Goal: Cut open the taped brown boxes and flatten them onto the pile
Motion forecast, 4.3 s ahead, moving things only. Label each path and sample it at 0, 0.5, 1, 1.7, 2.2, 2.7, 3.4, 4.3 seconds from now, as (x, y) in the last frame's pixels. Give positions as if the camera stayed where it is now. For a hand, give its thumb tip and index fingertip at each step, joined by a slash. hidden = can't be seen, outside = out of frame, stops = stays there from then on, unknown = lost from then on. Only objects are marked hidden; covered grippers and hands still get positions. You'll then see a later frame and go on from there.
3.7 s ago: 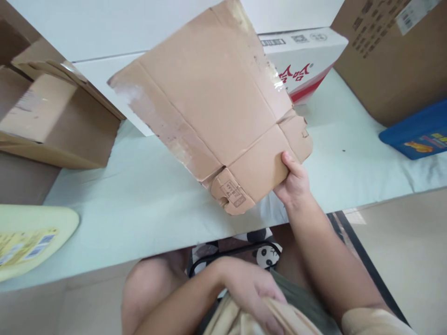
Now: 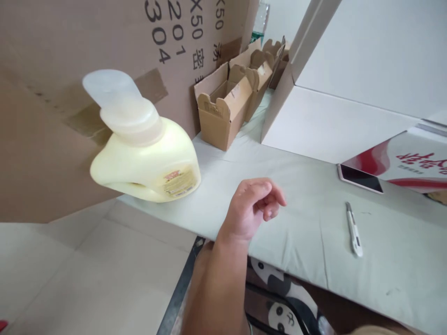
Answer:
small brown box with torn flaps: (223, 110) (223, 110) (223, 110) (238, 118) (307, 177) (351, 204) (344, 208) (327, 179)
left hand: (273, 184)/(281, 207) outside/(359, 304) outside/(351, 322) outside outside (411, 250)/(381, 238) (332, 191)/(310, 186) unknown

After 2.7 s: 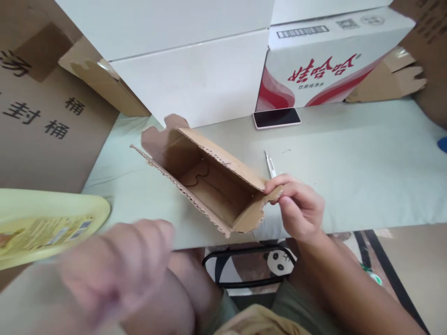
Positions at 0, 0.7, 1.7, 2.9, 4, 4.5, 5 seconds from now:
small brown box with torn flaps: (210, 179) (223, 179) (199, 157) (213, 187) (236, 203) (248, 209) (245, 208)
white utility knife: (270, 166) (270, 166) (270, 166) (270, 166) (278, 143) (261, 196) (247, 200)
left hand: (244, 208)/(242, 199) (168, 182)/(172, 178) unknown
right hand: (278, 195)/(271, 208) (264, 185)/(278, 161) (276, 174)/(249, 168) (248, 205)/(238, 180) (276, 161)/(276, 140) (260, 205)/(245, 190) (250, 209)/(232, 196)

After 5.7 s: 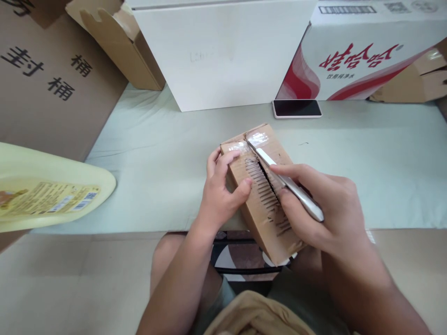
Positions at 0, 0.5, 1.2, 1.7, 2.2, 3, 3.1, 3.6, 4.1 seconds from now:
small brown box with torn flaps: (265, 194) (265, 192) (270, 192) (277, 190) (286, 187) (251, 144) (245, 144) (249, 141) (258, 139)
white utility knife: (286, 181) (287, 179) (344, 183) hidden (350, 147) (350, 161) (325, 163) stops
left hand: (250, 179)/(239, 155) (248, 181)/(239, 154) (237, 182)/(224, 145) (240, 186)/(230, 143) (260, 200)/(257, 157) (221, 161)/(209, 159) (220, 158)/(207, 153) (209, 151)/(215, 154) (219, 161)/(219, 151)
right hand: (285, 190)/(268, 176) (285, 191)/(270, 176) (324, 198)/(304, 179) (348, 211)/(322, 198) (301, 160)/(304, 146) (300, 162)/(289, 161) (294, 163)/(285, 160) (282, 171)/(290, 137) (283, 169)/(301, 136)

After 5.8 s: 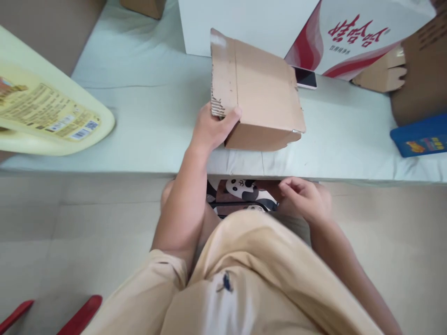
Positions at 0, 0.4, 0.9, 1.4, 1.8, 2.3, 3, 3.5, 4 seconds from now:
small brown box with torn flaps: (256, 93) (260, 89) (282, 92) (296, 86) (287, 120) (271, 93) (301, 68) (443, 96) outside
left hand: (237, 108)/(227, 119) (238, 103)/(226, 115) (248, 101)/(229, 112) (218, 102)/(218, 103) unknown
right hand: (280, 183)/(281, 191) (286, 153)/(293, 141) (302, 132)/(298, 132) (308, 129)/(297, 138) (324, 137)/(298, 142) (300, 132)/(297, 138) (306, 138)/(297, 140) (400, 153)/(383, 167) (422, 99)/(429, 96)

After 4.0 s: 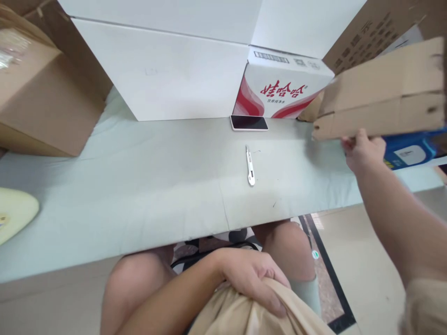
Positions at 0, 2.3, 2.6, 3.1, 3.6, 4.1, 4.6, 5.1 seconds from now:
small brown box with torn flaps: (381, 93) (325, 106) stops
small brown box with clear tape: (45, 98) (163, 155) (192, 152) (171, 146) (186, 168) (196, 161) (205, 165) (211, 171)
left hand: outside/(279, 313) outside/(303, 322) outside/(299, 318) (285, 326)/(271, 291) unknown
right hand: (360, 133)/(363, 132) (222, 204)/(208, 192) (223, 206)/(219, 214) (226, 193)/(218, 196) (250, 183)/(247, 197) (257, 187)/(246, 197) (246, 180)/(246, 169) (251, 186)/(236, 178)

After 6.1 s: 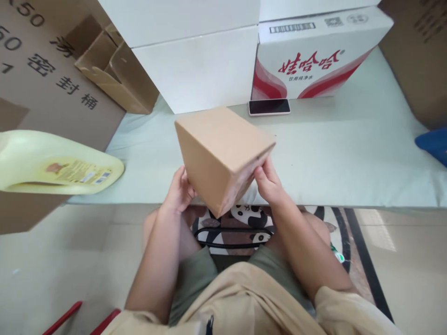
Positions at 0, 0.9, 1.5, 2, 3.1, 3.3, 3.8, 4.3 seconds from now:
small brown box with clear tape: (223, 158) (239, 183) (206, 216) (214, 217) (221, 204) (227, 204) (218, 210) (216, 212)
white utility knife: (265, 144) (265, 144) (265, 144) (265, 144) (276, 166) (279, 174) (248, 198) (244, 197)
left hand: (188, 167)/(206, 173) (206, 208)/(207, 200) (194, 253)/(190, 205) (198, 224)/(190, 193) (203, 187)/(203, 174) (208, 189)/(205, 175) (203, 193)/(205, 181) (200, 199)/(205, 184)
right hand: (254, 170)/(249, 136) (251, 191)/(244, 166) (213, 251)/(233, 196) (231, 245)/(245, 201) (279, 184)/(276, 176) (253, 221)/(258, 204) (211, 228)/(217, 206) (209, 223)/(208, 205)

